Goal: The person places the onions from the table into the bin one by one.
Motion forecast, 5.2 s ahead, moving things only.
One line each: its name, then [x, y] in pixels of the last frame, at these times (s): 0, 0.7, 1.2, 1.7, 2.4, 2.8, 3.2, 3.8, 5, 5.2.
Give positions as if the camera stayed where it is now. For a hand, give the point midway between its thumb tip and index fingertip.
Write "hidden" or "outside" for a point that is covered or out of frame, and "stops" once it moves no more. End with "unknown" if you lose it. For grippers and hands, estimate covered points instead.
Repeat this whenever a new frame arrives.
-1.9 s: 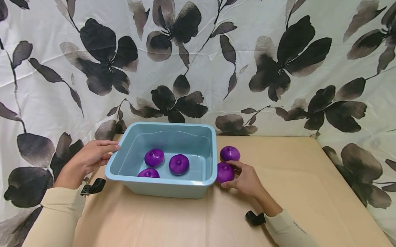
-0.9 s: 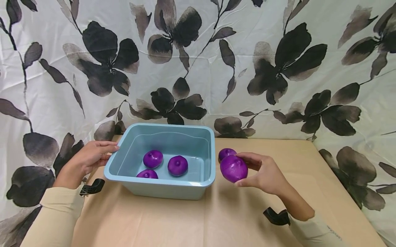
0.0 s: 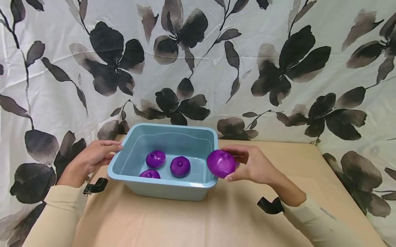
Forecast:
purple onion: [221, 163] [210, 160] [200, 158] [187, 160] [179, 157] [169, 156] [159, 159] [162, 165] [172, 179] [172, 179]
right hand: [227, 163] [216, 160] [204, 159] [191, 161] [183, 158] [172, 157] [163, 159] [166, 165] [164, 167] [173, 153]

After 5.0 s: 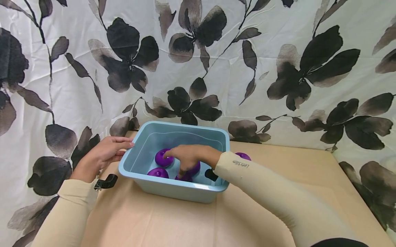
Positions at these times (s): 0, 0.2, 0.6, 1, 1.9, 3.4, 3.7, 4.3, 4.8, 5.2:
purple onion: [243, 157] [243, 157] [243, 157] [243, 157] [250, 169] [258, 165] [254, 170] [218, 160] [210, 148] [210, 149]
right hand: [176, 167] [185, 154] [228, 138] [246, 159] [248, 165] [248, 155] [241, 153] [220, 150] [212, 148] [210, 150]

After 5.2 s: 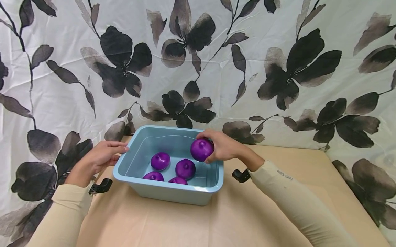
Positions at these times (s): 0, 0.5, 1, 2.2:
purple onion: [202, 150] [201, 151] [201, 155] [201, 170]
right hand: [205, 151] [204, 153] [204, 157] [207, 172]

